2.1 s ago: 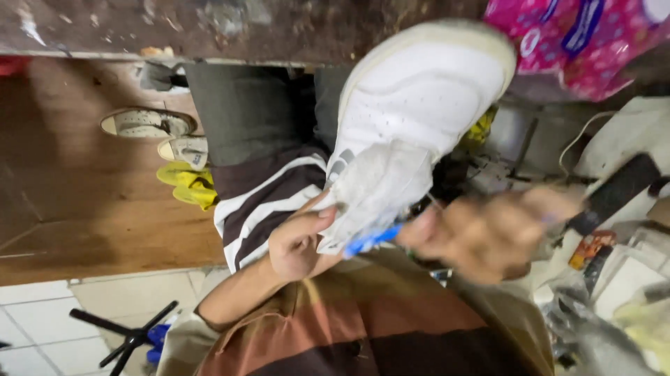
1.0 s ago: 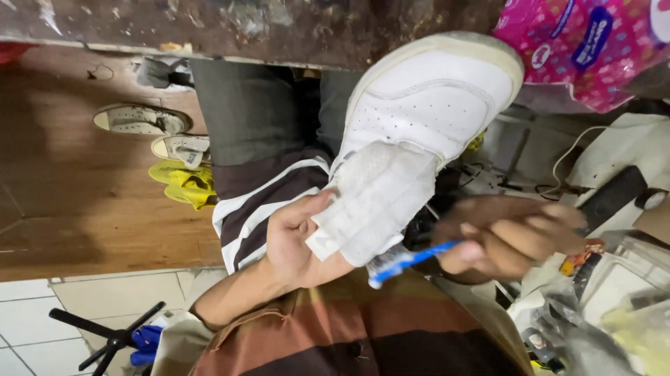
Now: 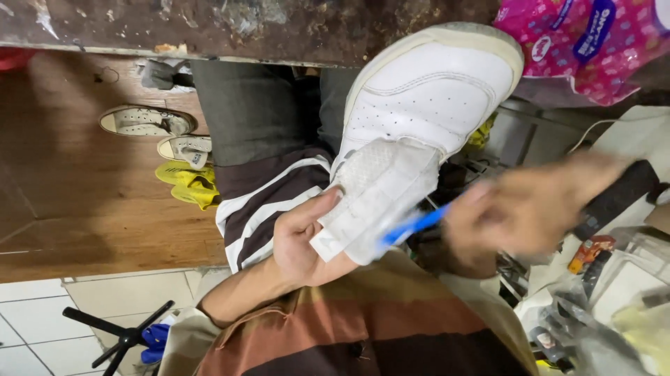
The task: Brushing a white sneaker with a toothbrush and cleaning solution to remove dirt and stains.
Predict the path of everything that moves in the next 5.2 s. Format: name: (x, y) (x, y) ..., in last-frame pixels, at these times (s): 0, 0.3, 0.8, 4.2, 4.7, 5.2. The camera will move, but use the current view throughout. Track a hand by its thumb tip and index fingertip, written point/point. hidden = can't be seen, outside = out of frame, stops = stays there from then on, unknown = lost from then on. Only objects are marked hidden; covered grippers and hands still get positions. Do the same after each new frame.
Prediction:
blue toothbrush: (442, 215) (473, 201) (479, 194) (449, 223) (464, 200) (503, 154)
left hand: (336, 194)/(383, 173) (374, 243)/(381, 197) (375, 211)/(378, 193) (371, 209)/(376, 199) (373, 213)/(380, 198) (370, 221)/(379, 202)
right hand: (498, 185)/(493, 199) (533, 167)/(527, 190) (523, 176)/(504, 196) (493, 190)/(491, 212) (503, 162)/(507, 166) (505, 150)/(516, 148)

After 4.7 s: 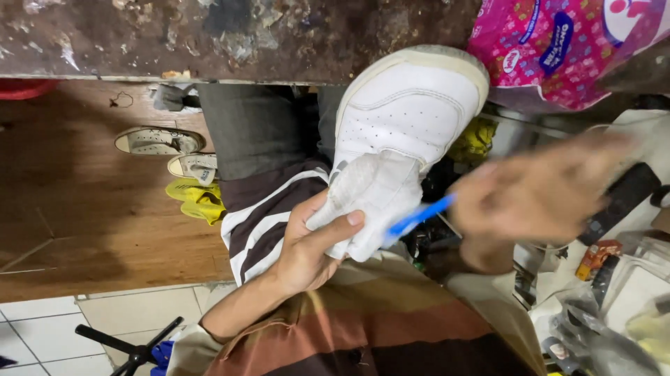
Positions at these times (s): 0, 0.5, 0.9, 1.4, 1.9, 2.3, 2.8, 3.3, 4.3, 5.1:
blue toothbrush: (448, 203) (482, 157) (411, 209) (385, 234) (389, 231) (396, 240) (391, 237) (414, 236) (409, 211) outside
left hand: (362, 217)/(369, 203) (360, 225)/(369, 207) (380, 237)/(382, 194) (382, 252)/(386, 209) (384, 255)/(374, 190) (377, 258)/(365, 223) (376, 248)/(364, 202) (368, 266)/(361, 199) (369, 257)/(367, 200) (368, 247)/(381, 187)
right hand: (483, 165)/(485, 168) (484, 153)/(495, 152) (455, 169)/(479, 180) (447, 163)/(460, 182) (436, 178)/(456, 203) (437, 199)/(459, 182) (455, 178)/(467, 175) (475, 172)/(486, 183) (435, 210)/(451, 195) outside

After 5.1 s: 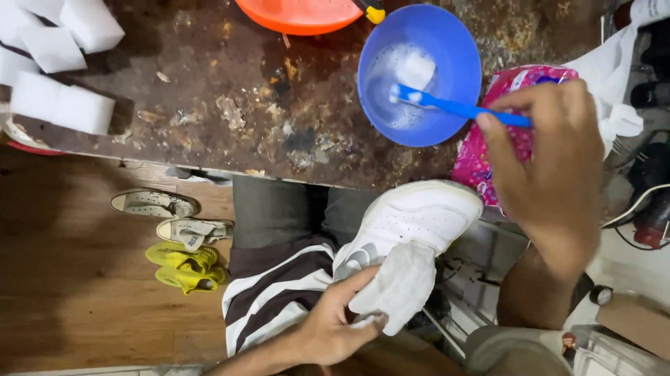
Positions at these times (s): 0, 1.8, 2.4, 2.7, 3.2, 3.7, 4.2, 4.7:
blue toothbrush: (463, 110) (436, 262) (431, 281) (414, 297) (426, 278) (426, 283) (433, 269) (471, 268)
left hand: (387, 314)/(397, 268) (396, 305)/(397, 254) (398, 309)/(391, 264) (394, 308)/(391, 270) (385, 313)/(383, 265) (389, 315)/(377, 273) (376, 315)/(349, 291) (389, 310)/(363, 307)
right hand: (484, 115)/(503, 107) (444, 264)/(455, 250) (464, 276)/(457, 268) (449, 286)/(446, 269) (437, 276)/(444, 268) (449, 262)/(465, 274) (458, 255)/(460, 262) (494, 257)/(484, 270)

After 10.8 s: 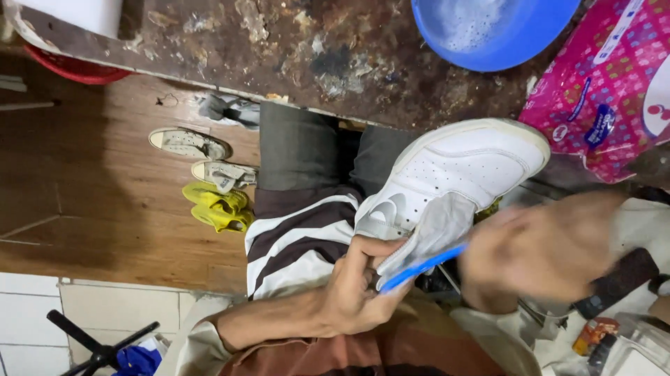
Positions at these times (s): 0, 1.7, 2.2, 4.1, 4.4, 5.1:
white leather sneaker: (442, 192) (455, 189) (452, 191) (460, 190) stops
blue toothbrush: (455, 253) (448, 235) (444, 256) (483, 237) (480, 239) (462, 245)
left hand: (409, 276)/(395, 248) (404, 262)/(410, 220) (400, 268)/(407, 224) (402, 262)/(407, 229) (412, 260)/(408, 227) (408, 262)/(409, 228)
right hand: (546, 209)/(529, 238) (538, 166)/(543, 166) (517, 203)/(522, 241) (583, 296)/(599, 220) (560, 217)/(531, 235) (559, 209)/(535, 237)

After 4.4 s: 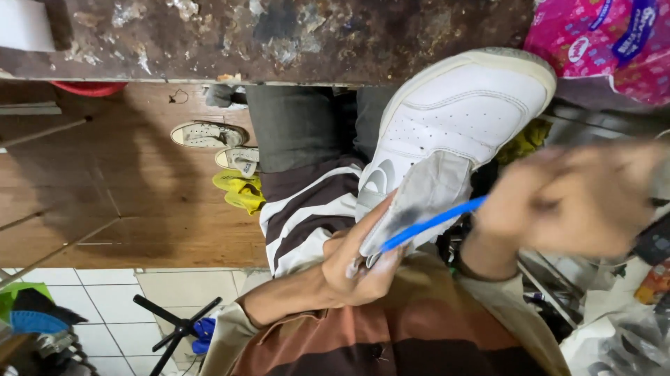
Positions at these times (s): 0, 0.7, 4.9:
white leather sneaker: (442, 149) (440, 148) (434, 184)
blue toothbrush: (473, 205) (454, 213) (517, 198)
left hand: (395, 237)/(378, 205) (391, 240)/(381, 205) (429, 244)/(426, 200)
right hand: (570, 167)/(535, 193) (568, 156)/(540, 194) (516, 118)/(536, 148)

